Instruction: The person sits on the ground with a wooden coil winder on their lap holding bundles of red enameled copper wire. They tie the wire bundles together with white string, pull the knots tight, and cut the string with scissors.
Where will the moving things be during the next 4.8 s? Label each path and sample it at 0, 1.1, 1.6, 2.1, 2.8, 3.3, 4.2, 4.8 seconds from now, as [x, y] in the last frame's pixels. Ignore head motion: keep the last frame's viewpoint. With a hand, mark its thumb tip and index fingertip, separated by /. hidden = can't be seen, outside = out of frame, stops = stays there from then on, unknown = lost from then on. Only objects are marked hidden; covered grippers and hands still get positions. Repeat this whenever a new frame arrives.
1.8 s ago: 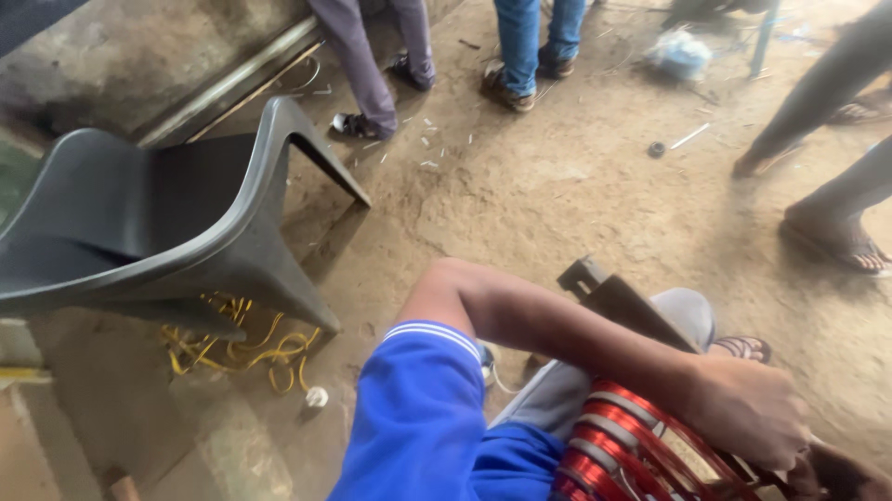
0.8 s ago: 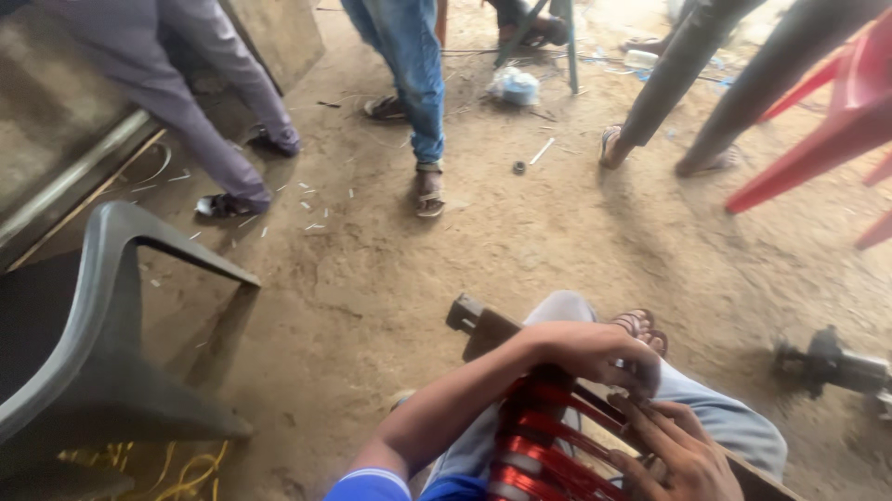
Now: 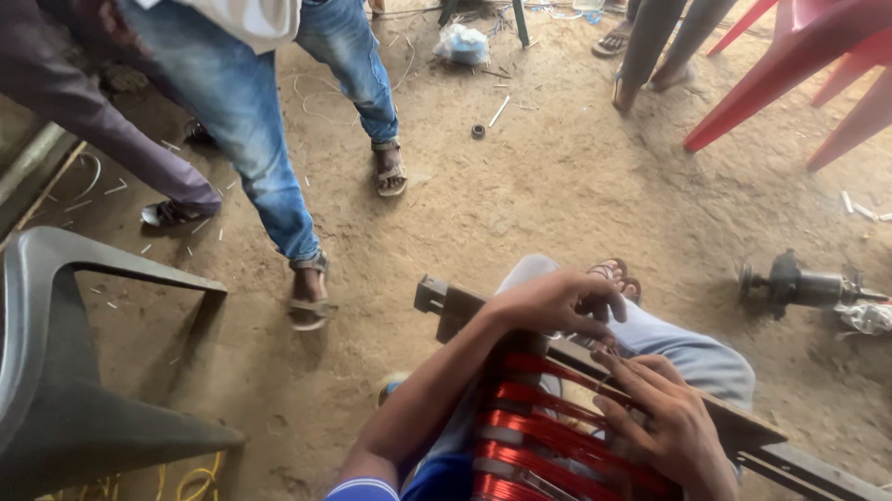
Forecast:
white string: [596, 348] [630, 349] [596, 353] [636, 358] [596, 343] [600, 345] [607, 348] [599, 346]
left hand: [607, 336]/[617, 318] [591, 368]/[620, 368] [611, 350]/[618, 337] [608, 403]/[623, 371] [608, 332]/[601, 312] [609, 370]/[585, 343] [620, 332]/[604, 303] [611, 336]/[597, 318]
right hand: [600, 406]/[601, 350] [597, 405]/[650, 324] [589, 406]/[611, 338] [604, 395]/[668, 315] [595, 401]/[601, 368] [604, 395]/[619, 338] [599, 396]/[606, 343] [594, 398]/[604, 336]

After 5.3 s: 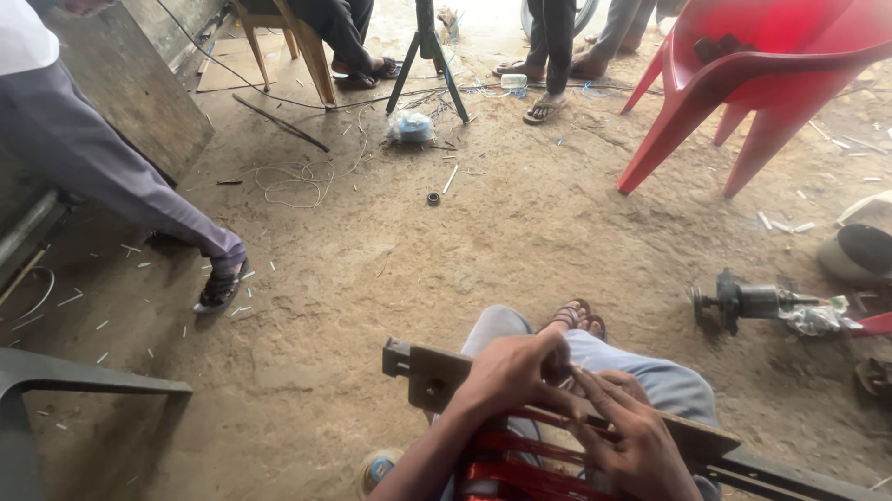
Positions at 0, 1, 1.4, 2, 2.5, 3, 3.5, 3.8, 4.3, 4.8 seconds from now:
blue-handled scissors: hidden hidden hidden [37, 115] [37, 115] [404, 140] [623, 239] [599, 414] [599, 411] [709, 455]
left hand: [573, 403]/[557, 362] [576, 408]/[570, 381] [582, 398]/[592, 384] [572, 406]/[586, 393] [576, 390]/[594, 371] [579, 384]/[581, 356] [583, 398]/[585, 391] [587, 442]/[588, 434] [580, 454]/[577, 451] [565, 432]/[566, 424]
right hand: [569, 427]/[577, 367] [588, 424]/[586, 377] [615, 405]/[635, 352] [592, 373]/[607, 326] [371, 250]/[379, 156] [429, 179]/[421, 150] [707, 185]/[683, 173] [662, 421]/[661, 414] [595, 485]/[651, 458] outside/[740, 482]

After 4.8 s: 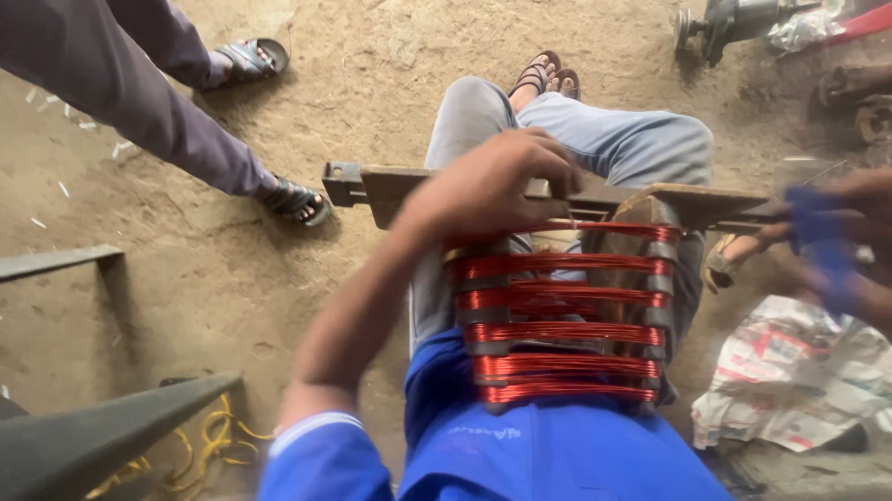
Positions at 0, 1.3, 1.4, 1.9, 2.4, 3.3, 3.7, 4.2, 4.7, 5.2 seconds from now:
blue-handled scissors: [822, 237] [611, 239] [611, 238] [627, 247] [677, 447] hidden hidden hidden hidden hidden
white string: hidden [590, 200] [593, 202] hidden hidden [540, 74] [566, 99] [563, 124] [585, 136] [638, 188]
left hand: [559, 213]/[560, 204] [611, 187]/[613, 179] [608, 188]/[609, 180] [609, 172]/[603, 165] [611, 150]/[601, 147] [544, 56]/[545, 53] [561, 71]/[571, 60] [531, 52]/[558, 57] [559, 86]/[577, 20] [556, 200]/[558, 137]
right hand: [744, 269]/[739, 222] [648, 295]/[695, 264] [650, 299]/[698, 267] [656, 303]/[694, 289] [681, 472]/[680, 440] [522, 94]/[514, 65] [538, 104]/[539, 61] [595, 90]/[590, 94] [605, 94]/[598, 80] [628, 260]/[631, 240]

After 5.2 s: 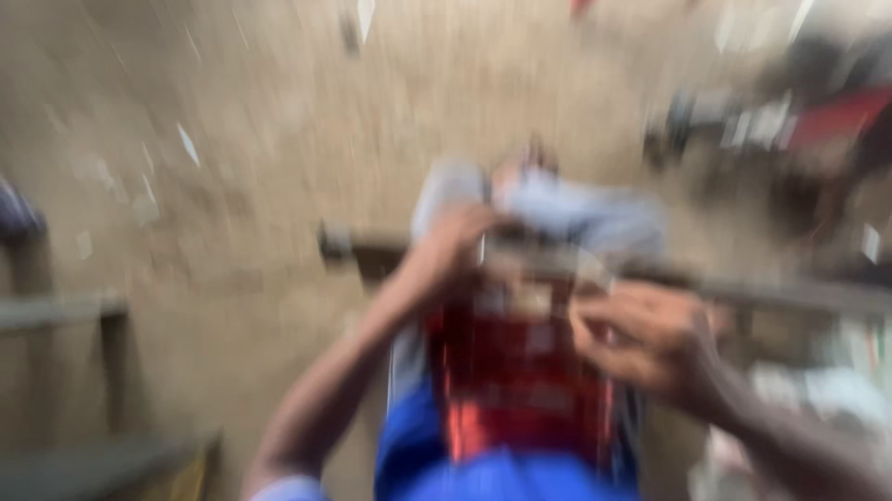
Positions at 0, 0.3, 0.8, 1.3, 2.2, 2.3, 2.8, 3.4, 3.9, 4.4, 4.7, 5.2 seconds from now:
white string: [585, 264] [576, 265] [558, 265] [558, 267] [563, 265] [559, 262] [553, 268] [555, 266] [569, 269] [557, 271] [553, 266] [550, 263]
left hand: [521, 272]/[521, 221] [503, 316]/[505, 295] [499, 340]/[512, 319] [515, 329]/[530, 306] [527, 351]/[542, 343] [534, 349]/[546, 333] [542, 298]/[545, 276] [516, 341]/[541, 323] [530, 362]/[558, 341] [537, 331]/[568, 294] [529, 324]/[555, 294] [529, 319]/[533, 295]
right hand: [579, 326]/[579, 308] [566, 338]/[563, 322] [541, 329]/[528, 314] [552, 341]/[543, 315] [564, 317]/[550, 303] [565, 330]/[546, 313] [552, 337]/[545, 318] [537, 327]/[528, 314] [547, 324]/[540, 310] [561, 365]/[546, 346] [570, 314]/[571, 304] [558, 326]/[550, 318]

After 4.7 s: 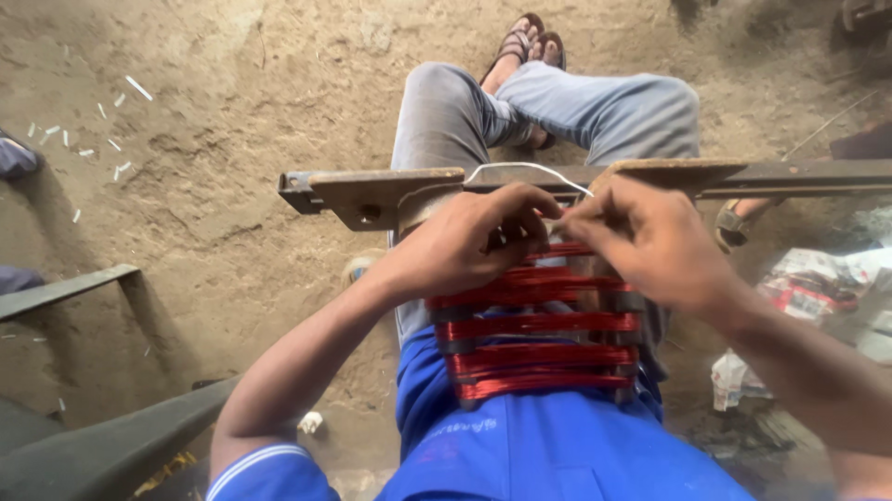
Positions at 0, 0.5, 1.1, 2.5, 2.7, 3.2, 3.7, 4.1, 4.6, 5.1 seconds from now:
white string: [551, 174] [547, 172] [547, 180] [604, 210] [589, 201] [519, 188] [528, 192] [536, 195] [536, 198] [582, 207]
left hand: [526, 248]/[554, 210] [526, 243]/[528, 216] [537, 279]/[527, 254] [530, 232]/[539, 211] [524, 230]/[537, 210] [505, 232]/[526, 220] [503, 215]/[532, 182] [491, 244]/[521, 210] [495, 263]/[536, 235] [531, 252]/[542, 230]
right hand: [575, 228]/[576, 215] [562, 244]/[552, 234] [571, 252]/[558, 261] [537, 311]/[549, 307] [538, 288]/[553, 272] [554, 222]/[556, 215] [547, 217]/[562, 215] [548, 205]/[576, 213] [567, 200]/[574, 191] [561, 334]/[564, 299]

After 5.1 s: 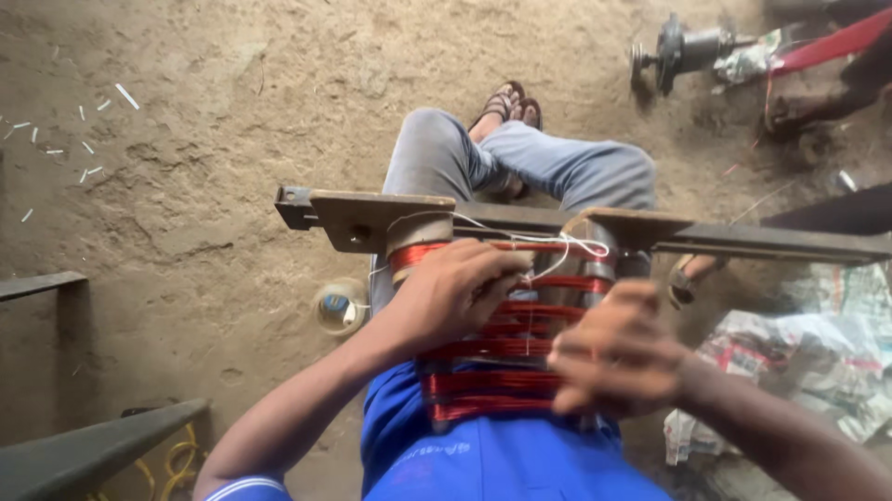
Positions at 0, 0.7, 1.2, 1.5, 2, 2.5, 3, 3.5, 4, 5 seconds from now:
white string: [560, 248] [535, 252] [534, 260] [528, 270] [517, 280] [515, 284] [510, 287] [560, 252] [530, 251] [506, 253]
left hand: [510, 286]/[522, 266] [504, 287]/[509, 260] [510, 292]/[514, 280] [518, 292]/[514, 283] [495, 322]/[481, 309] [499, 344]/[476, 338] [491, 359]/[471, 350] [506, 311]/[520, 275] [487, 311]/[485, 304] [505, 253]/[511, 243]
right hand: [536, 363]/[541, 330] [527, 285]/[538, 273] [537, 287]/[542, 274] [534, 287]/[540, 272] [533, 268]/[544, 261] [534, 271]/[543, 265] [529, 279]/[541, 272] [606, 430]/[613, 402] [583, 458]/[591, 428] [661, 380]/[671, 330]

